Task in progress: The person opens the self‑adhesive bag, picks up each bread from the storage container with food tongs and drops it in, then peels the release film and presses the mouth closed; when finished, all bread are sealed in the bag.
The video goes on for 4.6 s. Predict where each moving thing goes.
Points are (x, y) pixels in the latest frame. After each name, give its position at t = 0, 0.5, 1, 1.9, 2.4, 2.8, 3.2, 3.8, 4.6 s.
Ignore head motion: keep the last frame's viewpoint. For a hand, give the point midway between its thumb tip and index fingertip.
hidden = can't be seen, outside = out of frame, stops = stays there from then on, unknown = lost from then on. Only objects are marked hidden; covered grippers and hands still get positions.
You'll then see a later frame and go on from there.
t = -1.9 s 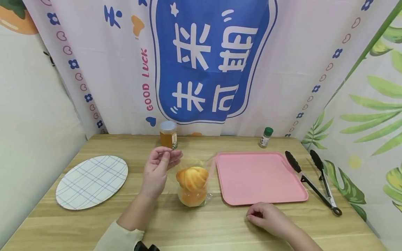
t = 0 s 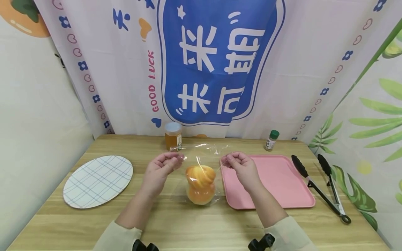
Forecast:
clear plastic bag of bread: (201, 178) (201, 181) (202, 183) stops
left hand: (173, 157) (173, 156) (170, 158) (169, 163) (173, 163) (174, 163) (174, 161) (182, 164) (184, 165)
right hand: (221, 156) (223, 156) (225, 157) (229, 164) (229, 163) (227, 161) (226, 162) (224, 163) (201, 169)

